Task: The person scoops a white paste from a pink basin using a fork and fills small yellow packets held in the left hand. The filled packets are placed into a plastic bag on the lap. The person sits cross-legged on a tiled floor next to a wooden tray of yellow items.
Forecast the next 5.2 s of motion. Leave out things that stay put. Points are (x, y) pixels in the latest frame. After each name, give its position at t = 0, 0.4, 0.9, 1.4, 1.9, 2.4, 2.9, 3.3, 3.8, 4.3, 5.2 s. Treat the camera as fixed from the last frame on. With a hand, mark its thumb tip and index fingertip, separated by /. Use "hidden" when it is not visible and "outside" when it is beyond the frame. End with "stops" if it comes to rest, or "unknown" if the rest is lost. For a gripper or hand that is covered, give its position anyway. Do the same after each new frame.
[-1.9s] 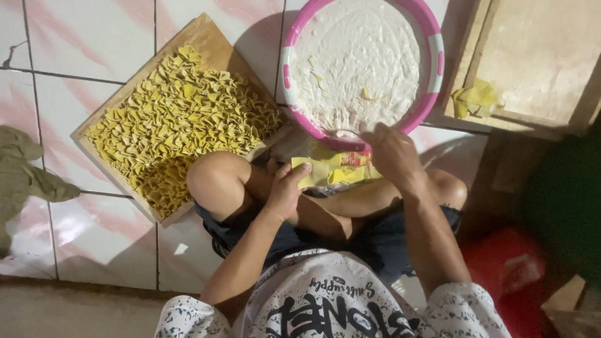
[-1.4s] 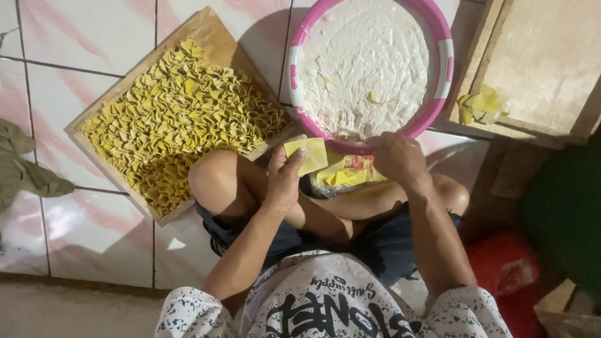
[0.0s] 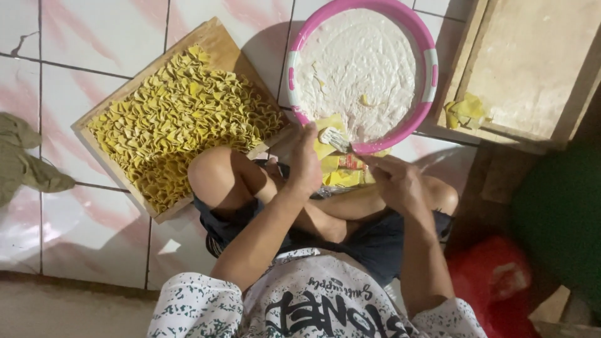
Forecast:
metal fork: (355, 155) (357, 147) (352, 150) (368, 154) (341, 170) (371, 173) (399, 164) (375, 178) (367, 161) (410, 161) (418, 151)
yellow dumpling wrapper: (328, 137) (305, 130) (316, 134) (333, 147) (324, 141) (316, 141) (355, 177) (354, 175) (270, 108) (207, 59) hidden
left hand: (310, 126)/(315, 126) (289, 116)/(295, 117) (298, 123)/(307, 122) (324, 129)/(327, 141) (309, 132)/(314, 127) (298, 128)/(305, 130) (338, 170)/(344, 163) (345, 180)/(350, 174) (323, 161)/(325, 159) (221, 77)/(226, 80) (331, 162)/(333, 156)
right hand: (386, 172)/(377, 161) (374, 154)/(363, 150) (362, 167)/(360, 157) (388, 161)/(380, 157) (349, 183)/(344, 177) (387, 186)/(381, 181) (375, 174)/(392, 185) (359, 178)/(362, 172) (361, 170)/(359, 170) (406, 174)/(403, 167) (418, 165)/(416, 155)

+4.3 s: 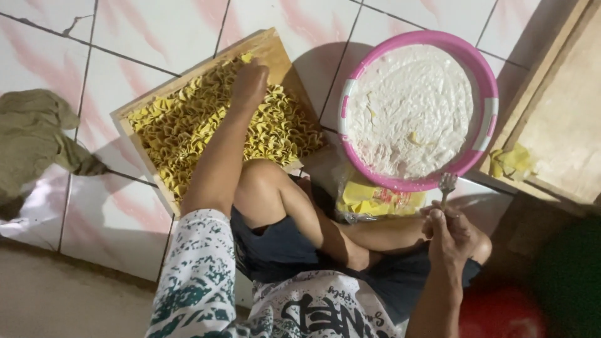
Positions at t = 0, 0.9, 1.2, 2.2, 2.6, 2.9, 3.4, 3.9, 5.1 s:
metal fork: (444, 198) (454, 188) (440, 178) (401, 173) (403, 179) (397, 183) (399, 192) (399, 191) (392, 177)
yellow dumpling wrapper: hidden hidden hidden (341, 195) (355, 165) (369, 156) (364, 154) (369, 165) (354, 149)
left hand: (257, 79)/(262, 83) (355, 181)/(359, 174) (350, 188)/(351, 182) (342, 188)/(340, 179) (349, 152)/(351, 148) (346, 146)/(348, 137) (346, 144)/(347, 134) (355, 149)/(359, 140) (340, 143)/(318, 148)
right hand: (439, 211)/(436, 203) (452, 204)/(451, 192) (445, 198)/(446, 181) (416, 190)/(406, 188) (414, 198)/(408, 186) (400, 202)/(404, 193) (417, 207)/(411, 197) (418, 209)/(409, 197) (419, 197)/(414, 189)

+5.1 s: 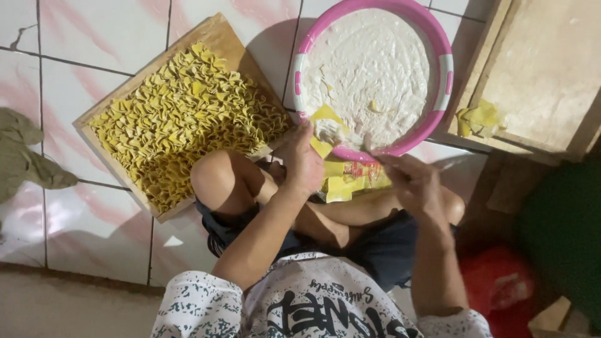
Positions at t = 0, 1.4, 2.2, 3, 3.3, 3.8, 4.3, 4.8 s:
metal fork: (368, 153) (405, 158) (421, 142) (442, 150) (429, 148) (400, 143) (374, 143) (371, 147)
yellow dumpling wrapper: (327, 130) (375, 167) (293, 82) hidden hidden hidden hidden hidden
yellow dumpling wrapper: hidden hidden hidden hidden hidden (338, 177) (326, 175) (307, 143)
left hand: (311, 125)/(291, 133) (359, 176)/(361, 168) (294, 89)/(293, 82) (279, 96)/(282, 90) (343, 172)/(341, 175) (332, 171)/(336, 167) (331, 177)/(330, 172) (300, 133)/(309, 135)
right hand: (396, 170)/(390, 163) (386, 166)/(394, 166) (407, 158)/(405, 154) (428, 162)/(423, 171) (416, 166)/(415, 168) (409, 159)/(397, 144) (389, 151)/(372, 145) (383, 155)/(373, 150)

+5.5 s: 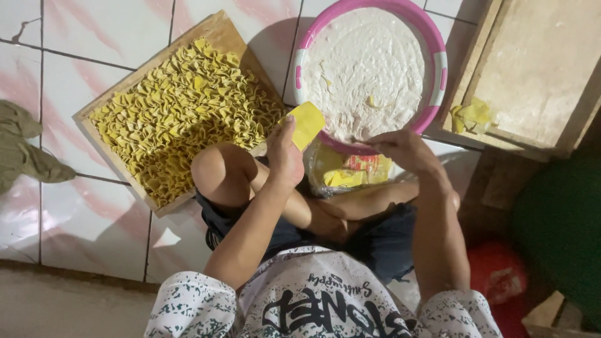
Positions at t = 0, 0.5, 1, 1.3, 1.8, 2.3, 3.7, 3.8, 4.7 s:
metal fork: (366, 143) (360, 148) (388, 140) (357, 157) (401, 150) (415, 166) (428, 140) (429, 141) (377, 131)
yellow dumpling wrapper: (303, 125) (337, 123) (340, 124) (344, 123) (351, 148) (376, 163) hidden hidden hidden
left hand: (291, 113)/(297, 115) (312, 112)/(317, 108) (327, 112)/(334, 119) (325, 116)/(327, 109) (339, 130)/(344, 130) (361, 169)/(362, 165) (270, 74)/(269, 81) (281, 103)/(287, 92) (313, 148)/(333, 149)
right hand: (380, 153)/(369, 144) (364, 164)/(363, 153) (408, 155)/(402, 144) (367, 170)/(361, 161) (375, 159)/(383, 149) (386, 162)/(392, 161) (419, 155)/(420, 154) (421, 155)/(422, 155) (393, 145)/(378, 134)

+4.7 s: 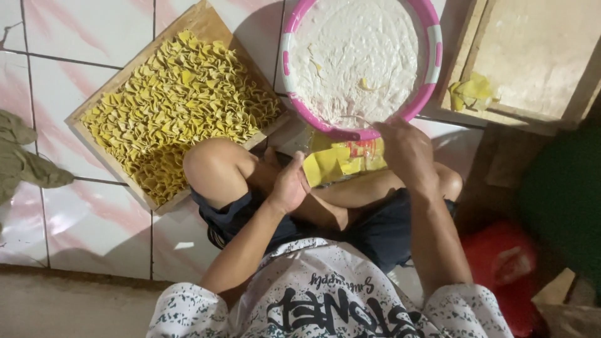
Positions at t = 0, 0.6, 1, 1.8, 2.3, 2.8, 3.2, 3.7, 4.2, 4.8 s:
metal fork: (370, 124) (363, 132) (364, 133) (370, 135) (373, 151) (383, 121) (399, 121) (376, 145) (392, 124) (410, 114)
yellow dumpling wrapper: (322, 166) (301, 149) (292, 129) (332, 116) (321, 116) (330, 122) (354, 145) (352, 148) hidden hidden
left hand: (304, 147)/(325, 146) (289, 139)/(292, 135) (279, 121)/(286, 118) (312, 101)/(318, 98) (299, 102)/(308, 96) (306, 105)/(318, 102) (344, 138)/(355, 132) (345, 154)/(360, 123) (263, 59)/(262, 58) (232, 47)/(240, 52)
right hand: (387, 137)/(371, 127) (382, 147)/(367, 141) (381, 148)/(372, 136) (391, 150)/(382, 141) (389, 170)/(385, 165) (371, 148)/(381, 137) (369, 141)/(377, 133) (358, 149)/(364, 146) (388, 136)/(383, 136) (407, 128)/(400, 130)

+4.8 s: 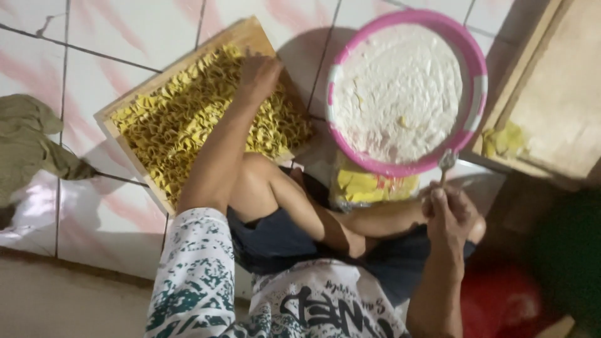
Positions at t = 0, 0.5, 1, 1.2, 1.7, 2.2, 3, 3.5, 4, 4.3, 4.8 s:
metal fork: (443, 176) (445, 173) (402, 156) (392, 159) (397, 166) (396, 176) (377, 151) (398, 154) (397, 163) (407, 168) (397, 183)
yellow dumpling wrapper: hidden hidden (360, 189) (354, 190) (326, 170) (363, 144) (333, 132) (328, 130) (350, 133) (360, 150) (353, 143)
left hand: (266, 73)/(274, 79) (357, 180)/(365, 171) (354, 197)/(354, 194) (354, 198)/(355, 196) (313, 157)/(317, 161) (337, 131)/(342, 123) (318, 117)/(326, 119) (311, 114)/(321, 115) (337, 123)/(334, 120) (350, 133)/(356, 130) (334, 133)/(341, 127)
right hand: (438, 190)/(430, 188) (437, 190)/(434, 183) (411, 167)/(399, 160) (409, 172)/(399, 168) (410, 178)/(399, 168) (398, 196)/(400, 187) (396, 164)/(381, 154) (410, 164)/(401, 154) (412, 181)/(407, 173) (431, 183)/(420, 173) (409, 205)/(405, 196)

